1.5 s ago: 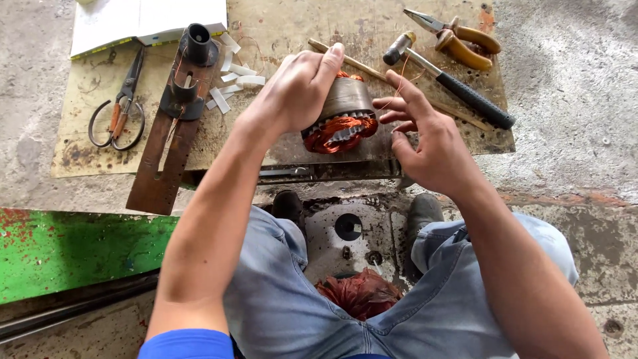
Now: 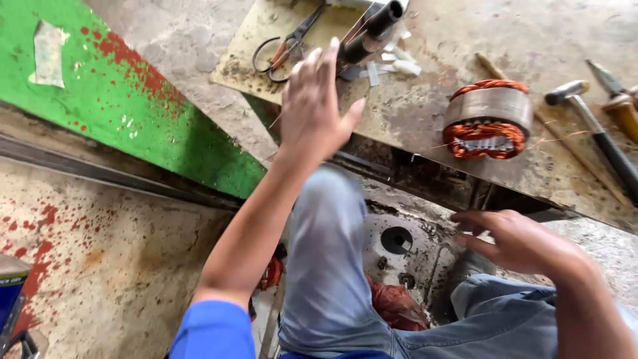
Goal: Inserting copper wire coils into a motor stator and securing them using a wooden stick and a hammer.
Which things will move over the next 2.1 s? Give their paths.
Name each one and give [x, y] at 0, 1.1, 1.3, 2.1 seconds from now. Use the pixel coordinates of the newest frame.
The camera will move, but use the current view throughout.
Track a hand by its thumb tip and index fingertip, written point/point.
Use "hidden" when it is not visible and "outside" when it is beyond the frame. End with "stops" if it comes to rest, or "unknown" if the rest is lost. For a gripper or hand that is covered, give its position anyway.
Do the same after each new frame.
wooden coil winding jig with black tubes: [359, 50] [587, 241] [591, 228] [486, 124]
left hand: [360, 105]/[331, 47] [565, 258]/[580, 178] [568, 255]/[574, 177] [499, 190]/[482, 118]
right hand: [455, 241]/[455, 220] [561, 248]/[541, 224] [528, 252]/[535, 235] [496, 216]/[517, 201]

